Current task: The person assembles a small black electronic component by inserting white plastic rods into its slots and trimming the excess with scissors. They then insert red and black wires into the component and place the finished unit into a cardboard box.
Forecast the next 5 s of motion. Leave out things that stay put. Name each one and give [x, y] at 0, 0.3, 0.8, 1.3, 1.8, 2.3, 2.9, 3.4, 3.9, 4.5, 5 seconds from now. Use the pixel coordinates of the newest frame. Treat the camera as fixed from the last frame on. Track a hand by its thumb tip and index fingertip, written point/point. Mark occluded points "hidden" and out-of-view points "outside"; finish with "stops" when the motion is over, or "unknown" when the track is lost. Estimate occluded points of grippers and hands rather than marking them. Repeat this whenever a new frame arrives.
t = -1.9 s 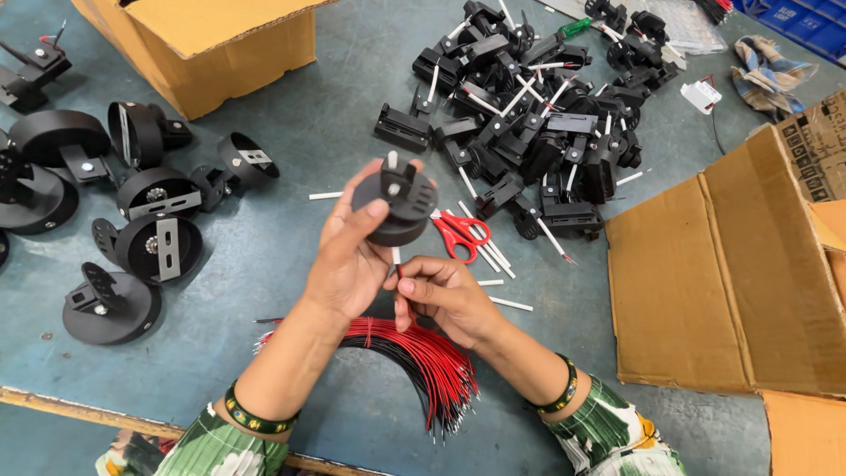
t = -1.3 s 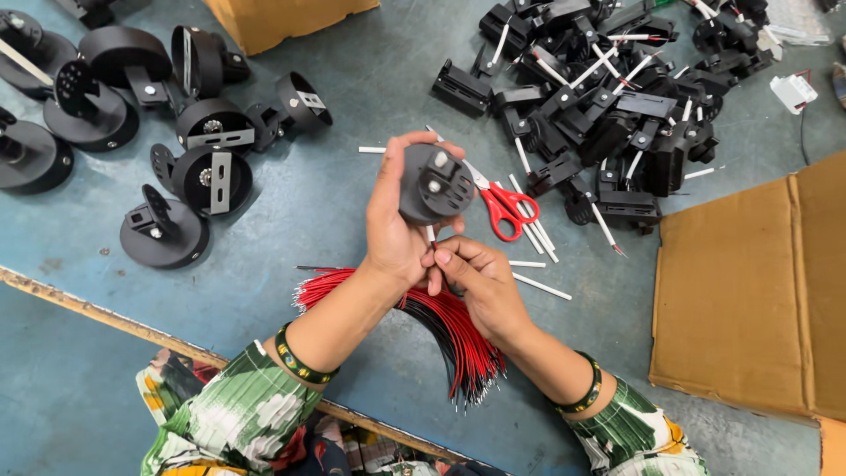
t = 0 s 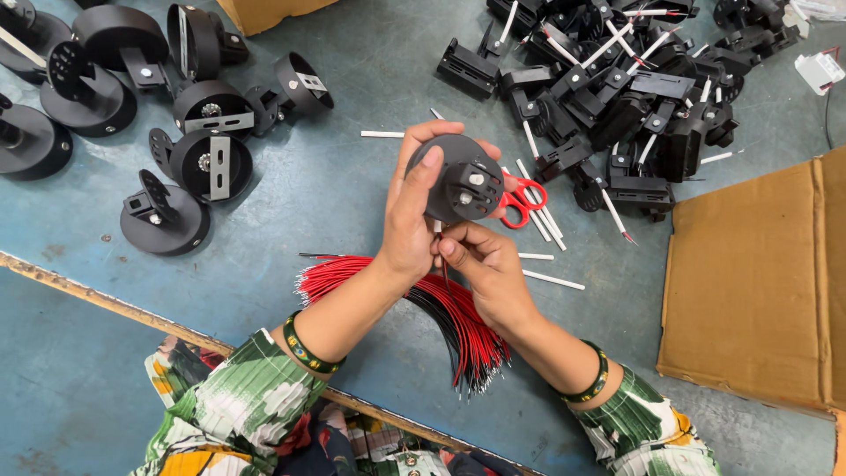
round black plastic component: [456, 178] [459, 184] [413, 143] [446, 166] [467, 208] [481, 214] [492, 218] [469, 177] [461, 164] [515, 204] [513, 212]
red and black wire pair: [444, 262] [445, 265] [478, 225] [523, 220] [540, 237] [549, 236] [551, 237] [559, 227] [549, 221] [538, 241] [531, 259]
white plastic rod: [463, 189] [472, 198] [417, 132] [462, 150] [506, 203] [517, 201] [530, 194] [504, 127] [472, 122] [546, 163] [543, 172]
left hand: [428, 151]/[456, 131] [440, 161]/[461, 136] [369, 109]/[395, 92] [429, 129]/[444, 122] [470, 168]/[485, 173] [480, 176]/[493, 187] [483, 181]/[493, 195] [444, 141]/[495, 176] [432, 133]/[478, 160] [492, 176]/[511, 190] [504, 185]/[526, 201]
right hand: [445, 245]/[436, 248] [444, 244]/[437, 246] [479, 214]/[471, 223] [536, 178]/[526, 176] [504, 211]/[506, 196] [532, 195]/[532, 192] [553, 187]/[554, 183] [608, 156]/[557, 147] [560, 154]/[537, 154] [550, 160]/[533, 166] [552, 161]/[538, 167]

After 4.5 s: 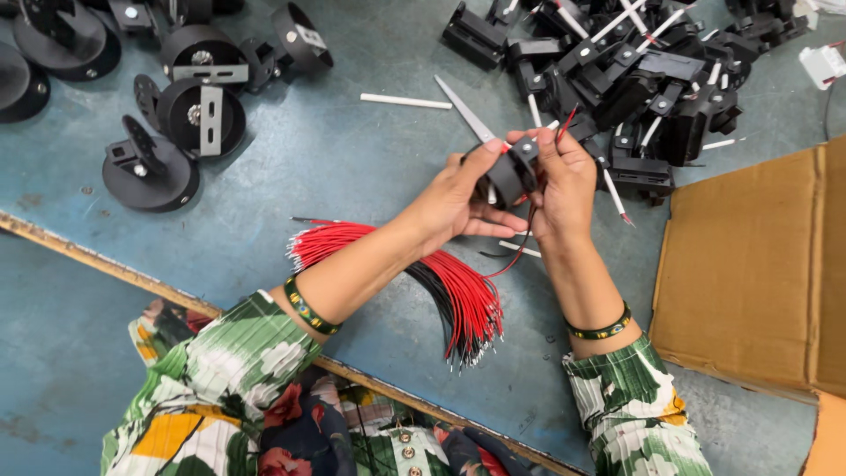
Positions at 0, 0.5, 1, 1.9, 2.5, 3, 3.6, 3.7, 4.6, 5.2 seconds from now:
round black plastic component: [512, 172] [509, 182] [483, 157] [456, 158] [456, 171] [461, 155] [463, 158] [463, 162] hidden hidden
red and black wire pair: [533, 212] [524, 231] [527, 209] [515, 197] [505, 210] [506, 198] [509, 210] [507, 217] [492, 263] [495, 247]
white plastic rod: [546, 131] [542, 141] [538, 130] [482, 123] [472, 143] [482, 122] [483, 125] [480, 125] hidden hidden
left hand: [491, 139]/[509, 158] [502, 149]/[523, 171] [504, 172]/[480, 127] [475, 122]/[473, 104] [461, 153]/[456, 143] [466, 137]/[463, 126] [468, 141]/[464, 130] [463, 140]/[459, 127] [470, 185]/[465, 168] [472, 162]/[485, 161]
right hand: [549, 128]/[531, 135] [551, 131]/[536, 138] [553, 125]/[534, 127] [537, 122]/[509, 123] [508, 139]/[485, 143] [499, 130]/[484, 130] [499, 136]/[487, 133] [496, 138]/[483, 134] [480, 165]/[482, 140] [512, 148]/[501, 140]

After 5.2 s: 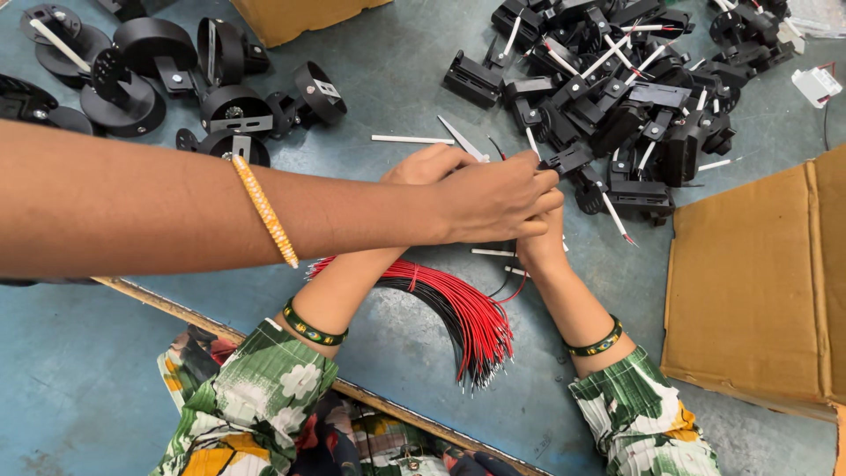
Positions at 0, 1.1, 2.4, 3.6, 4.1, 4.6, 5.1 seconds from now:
round black plastic component: hidden [463, 196] [470, 169] [442, 131] [449, 147] [461, 167] [456, 159]
red and black wire pair: [513, 271] hidden [526, 233] [495, 235] [490, 236] [500, 239] [501, 238]
white plastic rod: hidden [480, 172] [439, 113] hidden hidden hidden hidden
left hand: [487, 190]/[499, 188] [475, 184]/[474, 171] [462, 150]/[462, 140] [412, 100]/[417, 90] [448, 129]/[437, 103] [457, 140]/[444, 89] [455, 167]/[458, 139]

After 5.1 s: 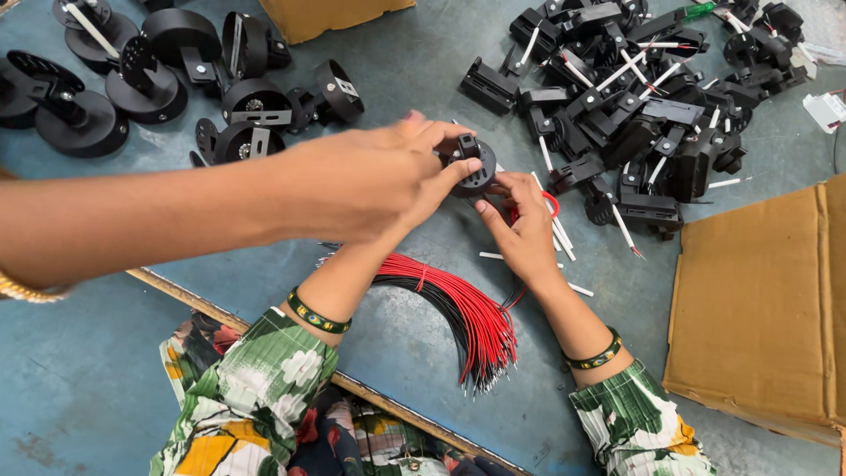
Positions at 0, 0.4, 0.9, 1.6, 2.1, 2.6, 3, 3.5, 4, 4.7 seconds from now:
round black plastic component: [469, 165] [456, 170] [445, 158] [426, 144] [429, 153] stops
red and black wire pair: [513, 245] [511, 249] [499, 216] [508, 295] stops
white plastic rod: hidden [321, 132] [321, 132] [321, 132] [321, 132] hidden hidden hidden [417, 183] hidden
left hand: [467, 172]/[472, 145] [459, 176]/[463, 149] [451, 159]/[454, 127] [434, 146]/[437, 121] [402, 128]/[407, 111] [373, 136]/[370, 114] [399, 104]/[405, 91] [440, 133]/[449, 119] [442, 145]/[449, 120] [470, 173]/[466, 146]
right hand: [479, 205]/[489, 175] [482, 203]/[493, 171] [489, 199]/[494, 173] [498, 199]/[491, 183] [477, 221]/[479, 186] [481, 198]/[479, 175] [497, 190]/[479, 178] [483, 204]/[482, 196] [459, 243]/[460, 193] [544, 207]/[544, 193]

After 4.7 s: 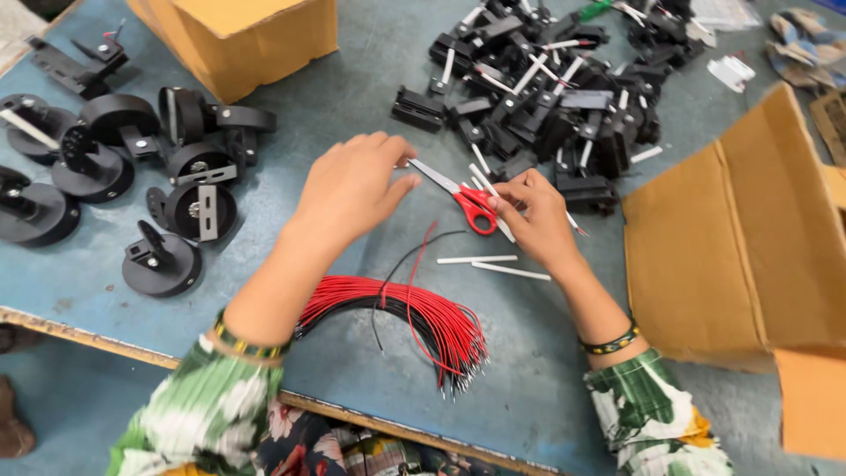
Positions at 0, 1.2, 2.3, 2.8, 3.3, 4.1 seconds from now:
white plastic rod: hidden hidden [236, 285] [377, 308] hidden hidden
bunch of white plastic rods: [498, 212] [495, 260] [430, 209] [371, 305] [534, 289] hidden
red-handled scissors: [461, 194] [458, 201] [398, 217] stops
left hand: [412, 182]/[403, 158] [474, 230]/[469, 190] [263, 255]/[295, 250] [368, 258]/[397, 222] [361, 302]/[394, 297] [377, 354]/[397, 342]
right hand: [492, 201]/[489, 188] [505, 275]/[502, 259] [447, 218]/[461, 225] [392, 286]/[385, 289] [519, 253]/[516, 269] [838, 373]/outside

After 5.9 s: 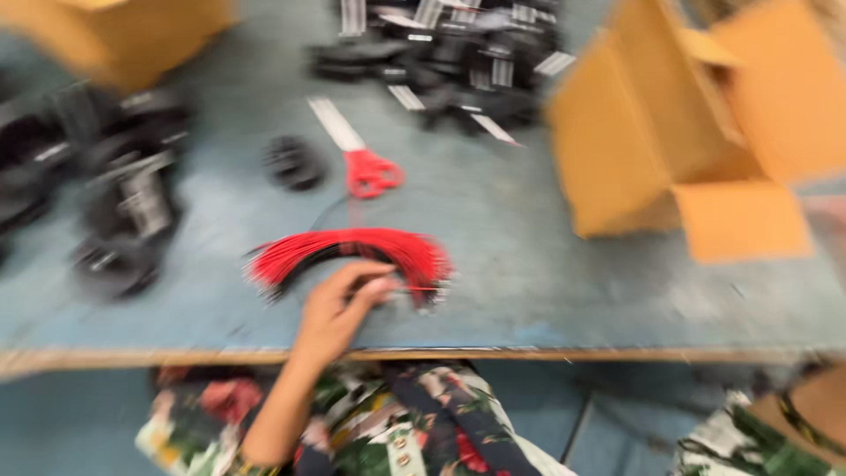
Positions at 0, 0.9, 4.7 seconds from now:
large open cardboard box: [687, 132] outside outside
left hand: [382, 283]/[389, 270] [256, 401]/[255, 383] outside

